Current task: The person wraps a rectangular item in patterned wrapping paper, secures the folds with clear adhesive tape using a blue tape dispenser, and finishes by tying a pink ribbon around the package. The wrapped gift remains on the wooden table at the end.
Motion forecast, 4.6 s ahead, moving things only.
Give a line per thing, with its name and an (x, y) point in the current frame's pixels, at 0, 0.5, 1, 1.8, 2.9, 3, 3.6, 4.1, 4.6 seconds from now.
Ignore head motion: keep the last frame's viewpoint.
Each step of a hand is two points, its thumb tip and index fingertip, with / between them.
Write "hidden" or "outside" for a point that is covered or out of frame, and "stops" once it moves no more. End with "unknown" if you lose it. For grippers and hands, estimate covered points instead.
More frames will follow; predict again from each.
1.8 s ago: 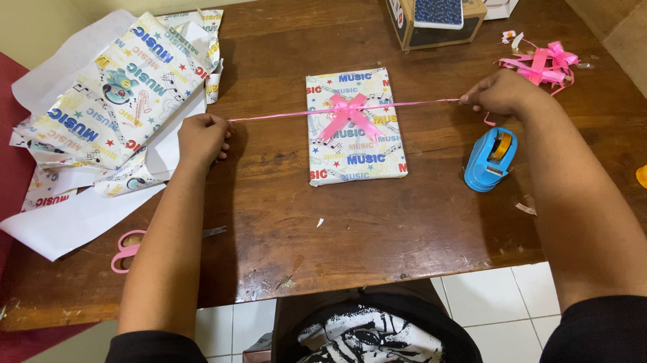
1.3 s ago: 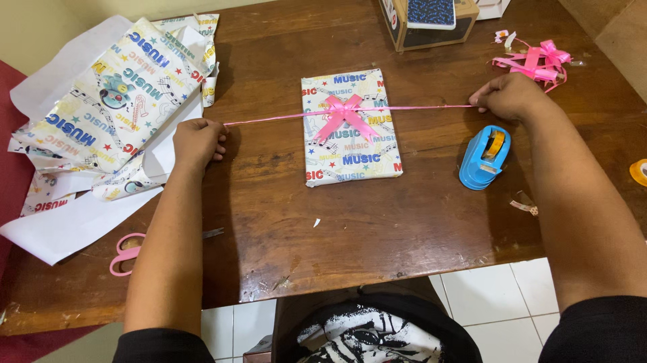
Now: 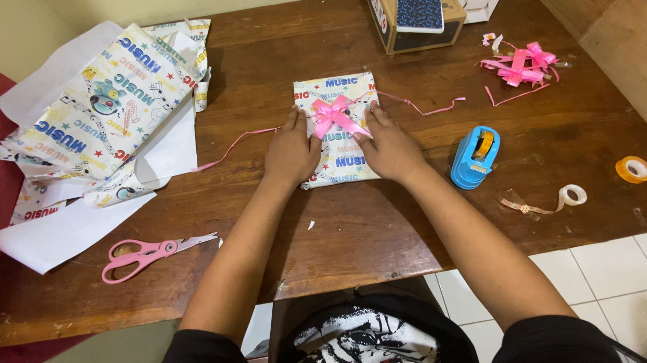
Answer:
gift wrapped in music-patterned paper: (342, 131) (342, 131) (342, 131) (342, 131) (342, 131) (342, 131) (342, 131) (343, 127) (345, 111)
pink ribbon bow with long strings: (333, 113) (330, 114) (330, 114) (336, 108) (336, 107) (337, 107) (339, 109) (340, 109) (347, 92)
left hand: (314, 137)/(299, 112) (314, 138)/(300, 110) (314, 139)/(302, 111) (304, 127)/(297, 113) (302, 130)/(301, 117) (302, 130)/(301, 118) (300, 128)/(294, 118) (302, 127)/(295, 120) (294, 102)/(294, 101)
right hand: (355, 135)/(367, 108) (362, 125)/(364, 101) (372, 116)/(369, 92) (370, 120)/(372, 103) (361, 126)/(361, 105) (362, 123)/(365, 100) (363, 122)/(373, 108) (363, 116)/(372, 108) (382, 95)/(381, 90)

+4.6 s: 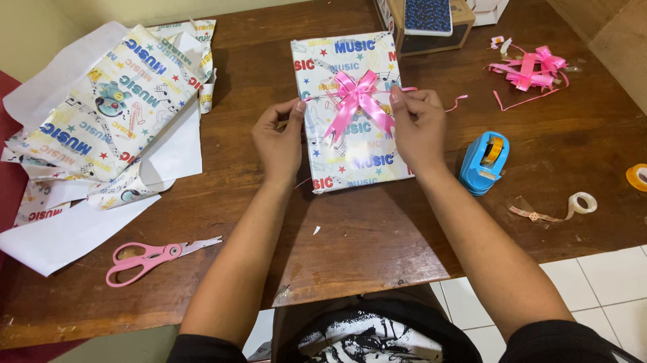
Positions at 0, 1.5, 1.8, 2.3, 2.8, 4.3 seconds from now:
gift wrapped in music-patterned paper: (353, 113) (383, 124) (372, 169) (360, 189) stops
pink ribbon bow with long strings: (356, 94) (371, 139) (409, 135) (383, 157) (364, 159) (344, 131)
left hand: (302, 103)/(301, 101) (305, 137)/(307, 110) (301, 173)/(316, 150) (315, 200)/(326, 186) (323, 169)/(333, 159) (356, 145)/(359, 138)
right hand: (392, 98)/(391, 92) (423, 131)/(430, 111) (411, 192)/(409, 157) (415, 199)/(396, 190) (426, 178)/(398, 163) (353, 135)/(350, 127)

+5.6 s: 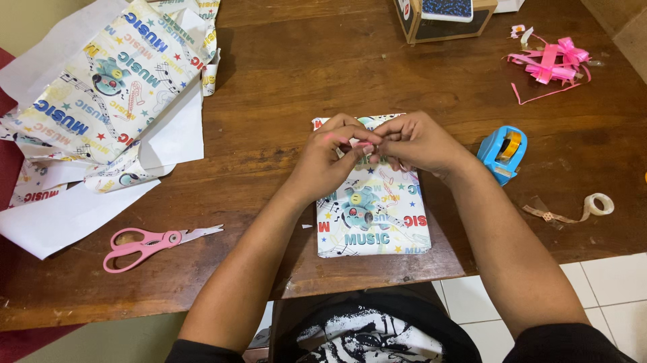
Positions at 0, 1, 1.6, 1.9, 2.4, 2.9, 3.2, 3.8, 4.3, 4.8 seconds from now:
pink ribbon bow with long strings: (365, 148) (376, 174) (375, 175) (373, 174) (376, 174) (365, 176) (358, 174) stops
left hand: (367, 149)/(377, 142) (339, 178)/(342, 173) (339, 182)/(343, 176) (336, 181)/(340, 177) (335, 178)/(336, 172) (333, 176)/(335, 170) (334, 172)/(335, 167) (333, 180)/(329, 174) stops
right hand: (377, 151)/(367, 148) (412, 172)/(412, 166) (412, 174)/(406, 166) (420, 173)/(411, 166) (422, 176)/(428, 168) (412, 172)/(398, 147) (384, 172)/(386, 164) (384, 172)/(389, 164) (387, 168)/(385, 165) (384, 162)/(383, 154)

